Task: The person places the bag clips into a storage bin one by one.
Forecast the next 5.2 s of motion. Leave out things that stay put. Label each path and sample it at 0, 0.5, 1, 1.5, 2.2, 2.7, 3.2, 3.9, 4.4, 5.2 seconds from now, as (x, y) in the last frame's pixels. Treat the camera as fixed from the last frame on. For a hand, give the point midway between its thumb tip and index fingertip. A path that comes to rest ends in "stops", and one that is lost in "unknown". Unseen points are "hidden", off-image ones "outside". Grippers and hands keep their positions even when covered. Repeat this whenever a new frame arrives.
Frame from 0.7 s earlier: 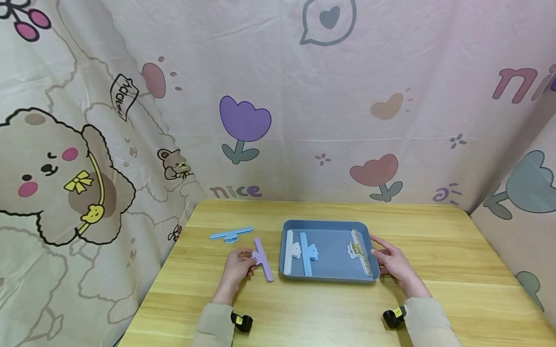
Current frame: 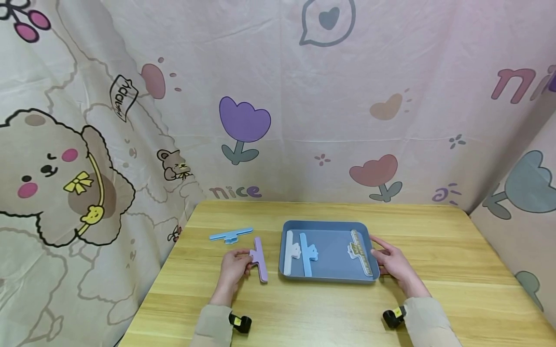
purple bag clip: (260, 259) (261, 252) (268, 249) (286, 244) (311, 246) (322, 249) (331, 251) (343, 252) (348, 253) (351, 257)
left hand: (245, 258) (246, 251) (253, 247) (271, 242) (298, 243) (310, 244) (321, 247) (334, 248) (341, 253) (332, 243)

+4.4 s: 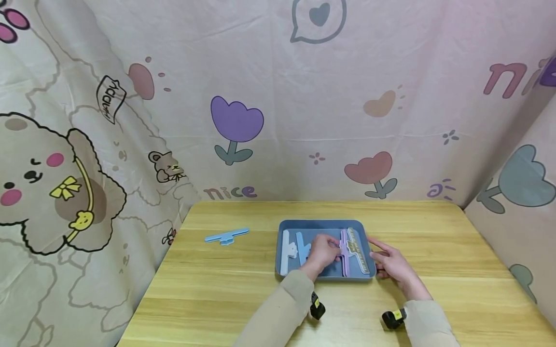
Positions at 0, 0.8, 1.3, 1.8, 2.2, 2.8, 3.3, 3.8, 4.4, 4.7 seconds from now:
left hand: (337, 251) (328, 242) (298, 233) (251, 230) (221, 233) (212, 240) (214, 240) (216, 240) (213, 242) (211, 242)

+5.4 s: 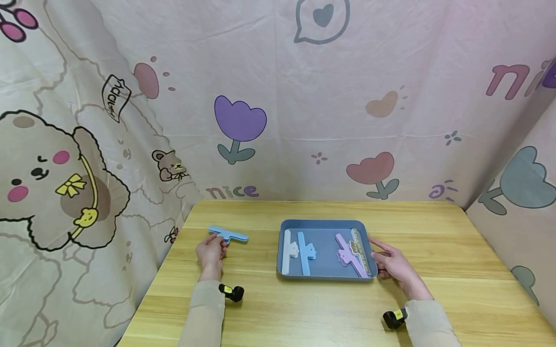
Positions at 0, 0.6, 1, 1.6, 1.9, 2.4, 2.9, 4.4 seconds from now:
light blue bag clip: (228, 234) (236, 228) (248, 225) (267, 224) (279, 225) (301, 232) (317, 243) (328, 251)
left hand: (213, 237) (220, 231) (230, 226) (250, 224) (263, 224) (286, 231) (305, 238) (314, 245)

